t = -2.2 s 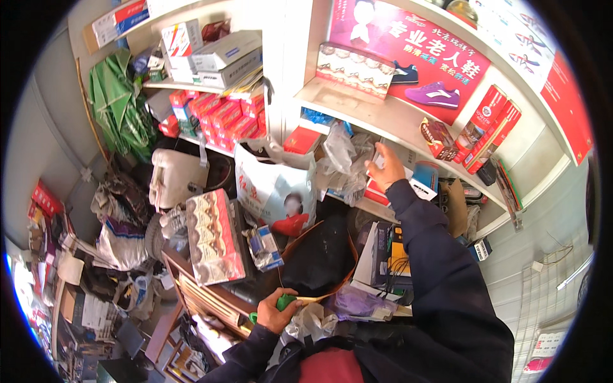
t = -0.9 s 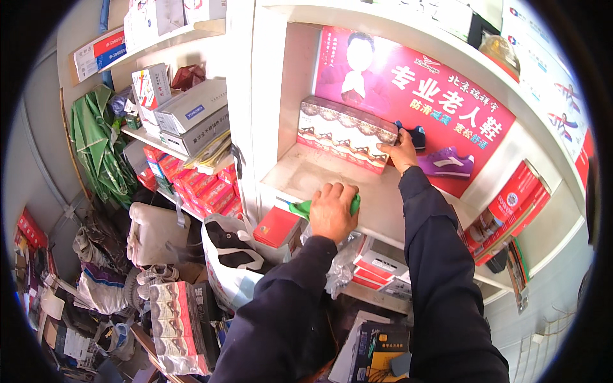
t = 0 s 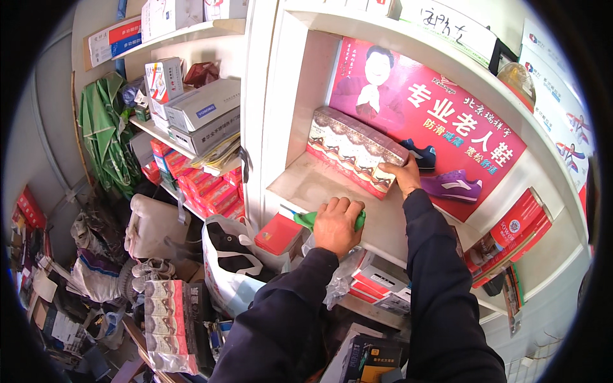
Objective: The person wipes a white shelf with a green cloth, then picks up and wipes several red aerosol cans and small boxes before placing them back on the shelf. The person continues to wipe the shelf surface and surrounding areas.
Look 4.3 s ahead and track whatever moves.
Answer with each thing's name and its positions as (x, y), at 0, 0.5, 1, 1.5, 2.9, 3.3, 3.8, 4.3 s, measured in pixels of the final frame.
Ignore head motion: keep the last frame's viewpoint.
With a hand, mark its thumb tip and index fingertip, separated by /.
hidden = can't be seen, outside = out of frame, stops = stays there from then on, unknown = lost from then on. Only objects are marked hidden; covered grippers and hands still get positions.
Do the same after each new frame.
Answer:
green cloth: (309, 219) (312, 217) (288, 243) outside (184, 381) outside outside outside
shrink-wrapped pack of shoe polish boxes: (356, 150) (376, 159) outside outside hidden hidden outside outside
left hand: (359, 221)/(361, 207) (359, 218)/(360, 206) (300, 232)/(292, 226) outside outside/(189, 370) outside (203, 371)/(216, 354) outside/(259, 381)
right hand: (381, 163)/(392, 151) (415, 164)/(433, 140) (454, 362)/(511, 312) outside outside unknown

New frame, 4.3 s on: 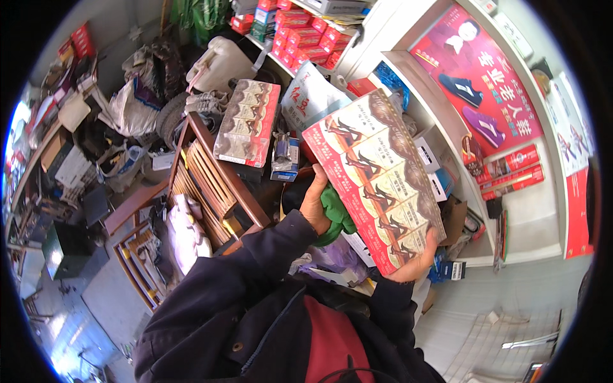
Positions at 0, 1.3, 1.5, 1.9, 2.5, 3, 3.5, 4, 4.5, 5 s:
green cloth: (333, 213) (383, 248) (380, 241) (367, 230) (360, 226) (406, 264) (232, 244) (212, 246) (222, 241) (275, 200)
shrink-wrapped pack of shoe polish boxes: (375, 182) (423, 256) (425, 262) (411, 295) (406, 309) (392, 223) (290, 116) (259, 109) stops
left hand: (315, 164)/(349, 160) (415, 315)/(451, 301) (414, 303)/(454, 291) (380, 235)/(389, 210) (433, 272)/(436, 257) (420, 285)/(440, 272) (238, 230)/(243, 224) (218, 237)/(222, 233) (231, 228)/(232, 221) (261, 169)/(280, 166)
right hand: (437, 230)/(418, 204) (387, 230)/(371, 214) (385, 230)/(369, 215) (384, 233)/(368, 218) (387, 235)/(371, 220) (381, 226)/(361, 208) (324, 149)/(307, 146) (272, 133)/(266, 134) (255, 138)/(245, 150) (283, 197)/(277, 183)

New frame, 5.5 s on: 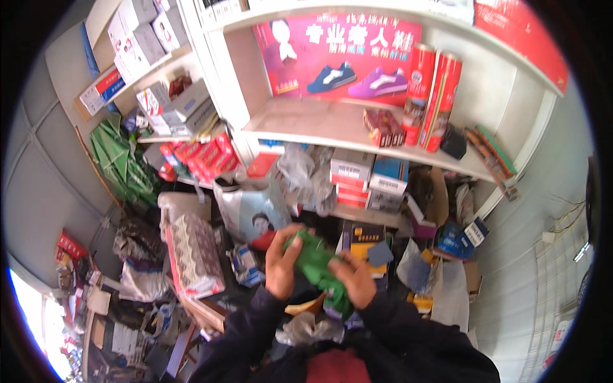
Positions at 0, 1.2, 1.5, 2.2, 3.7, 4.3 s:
green cloth: (318, 266) (277, 270) (301, 225) (340, 138) (325, 105) (281, 110)
left hand: (297, 240)/(302, 228) (268, 270)/(265, 244) (267, 217)/(269, 183) (247, 63)/(220, 55) (247, 67)/(231, 56) unknown
right hand: (329, 266)/(328, 266) (290, 277)/(292, 258) (313, 222)/(318, 195) (328, 152)/(343, 140) (323, 109)/(325, 101) (274, 106)/(279, 101)

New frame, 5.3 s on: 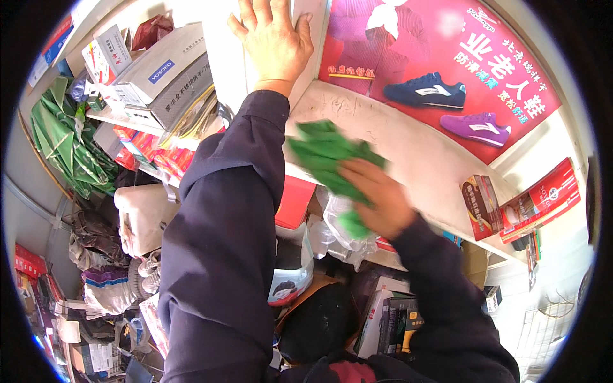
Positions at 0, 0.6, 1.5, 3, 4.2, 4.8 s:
green cloth: (333, 159) (307, 147) (439, 147) (314, 105) (466, 7) outside
right hand: (363, 204)/(346, 172) (325, 171)/(322, 145) (434, 144)/(441, 155) (310, 95)/(316, 87) (506, 13)/outside outside

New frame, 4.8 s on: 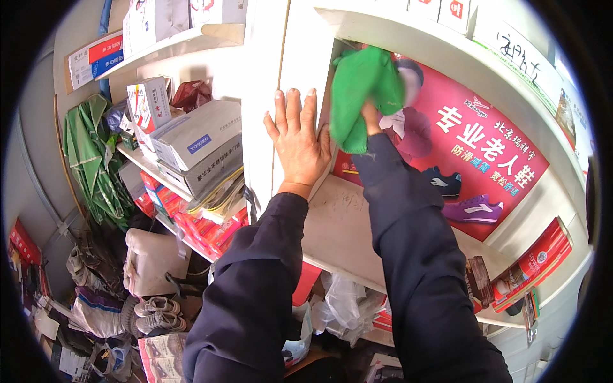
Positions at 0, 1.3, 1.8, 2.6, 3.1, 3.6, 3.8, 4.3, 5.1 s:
green cloth: (362, 88) (492, 132) (348, 63) (502, 135) (460, 104) (390, 67) (376, 66) (372, 73) (361, 76)
right hand: (351, 78)/(341, 73) (519, 120)/(514, 113) (374, 42)/(367, 35) (496, 122)/(498, 118) (451, 117)/(456, 103) (377, 71)/(383, 66) (356, 60)/(364, 60) (370, 62)/(368, 68) (365, 77)/(355, 75)

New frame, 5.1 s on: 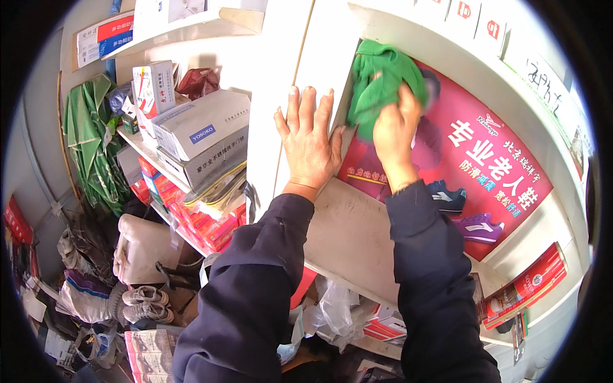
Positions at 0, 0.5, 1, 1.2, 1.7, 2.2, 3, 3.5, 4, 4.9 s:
green cloth: (381, 80) (367, 68) (373, 206) (351, 202) (378, 221) (321, 182) (312, 221) (329, 162) (331, 166) (376, 76)
right hand: (385, 83)/(374, 79) (357, 57)/(355, 49) (372, 174)/(375, 171) (337, 197)/(344, 180) (379, 197)/(379, 183) (323, 183)/(324, 175) (315, 225)/(319, 218) (322, 175)/(335, 158) (330, 156)/(334, 152) (363, 78)/(363, 77)

